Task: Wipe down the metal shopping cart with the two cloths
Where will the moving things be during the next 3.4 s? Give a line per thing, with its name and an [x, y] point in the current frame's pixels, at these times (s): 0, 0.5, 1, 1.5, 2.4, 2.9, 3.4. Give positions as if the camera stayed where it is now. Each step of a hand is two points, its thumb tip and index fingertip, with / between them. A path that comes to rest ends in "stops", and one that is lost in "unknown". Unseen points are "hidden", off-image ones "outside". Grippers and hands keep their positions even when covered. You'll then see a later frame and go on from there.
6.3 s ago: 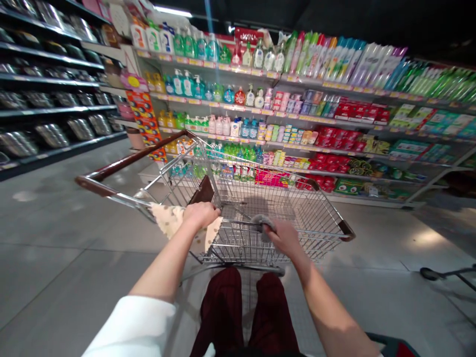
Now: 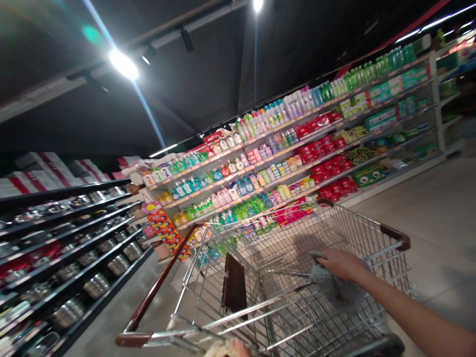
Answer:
cream polka-dot cloth: hidden [213, 337] [237, 349] [263, 348] [235, 287] [272, 287] [229, 306]
gray cloth: [333, 283] [334, 284] [341, 288] [336, 283] [336, 282] [339, 285] [343, 289]

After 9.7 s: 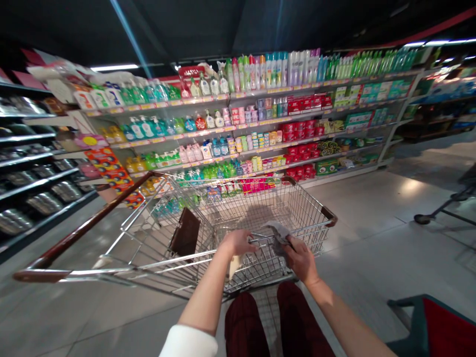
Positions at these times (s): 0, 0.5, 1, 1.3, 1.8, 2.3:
gray cloth: [279, 238] [294, 257] [293, 255] [301, 248] [304, 258] [308, 249]
right hand: [291, 251]/[281, 246] [301, 257]/[295, 252] [298, 255]/[294, 251] [310, 240]/[307, 235] [309, 249]/[309, 245] [307, 243]/[310, 239]

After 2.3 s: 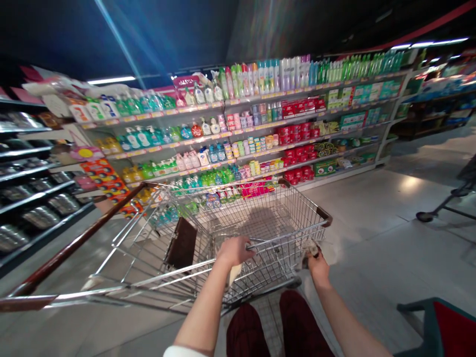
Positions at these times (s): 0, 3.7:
gray cloth: [309, 254] [254, 273]
right hand: [308, 248]/[310, 244] [254, 286]/[255, 285]

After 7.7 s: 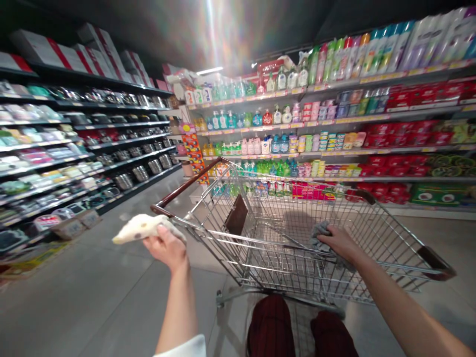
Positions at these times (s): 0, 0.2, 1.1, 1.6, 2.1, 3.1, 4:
cream polka-dot cloth: hidden [146, 220] [240, 246] [229, 246] [219, 243] [219, 242] [240, 245]
gray cloth: [327, 244] [326, 241] [321, 238] [324, 236] [298, 233] [408, 251] [359, 249]
right hand: [319, 236]/[321, 237] [318, 235]/[321, 236] [319, 235]/[321, 236] [319, 234]/[322, 236] [303, 240]/[303, 241] [398, 260]/[400, 252] [361, 259]/[359, 248]

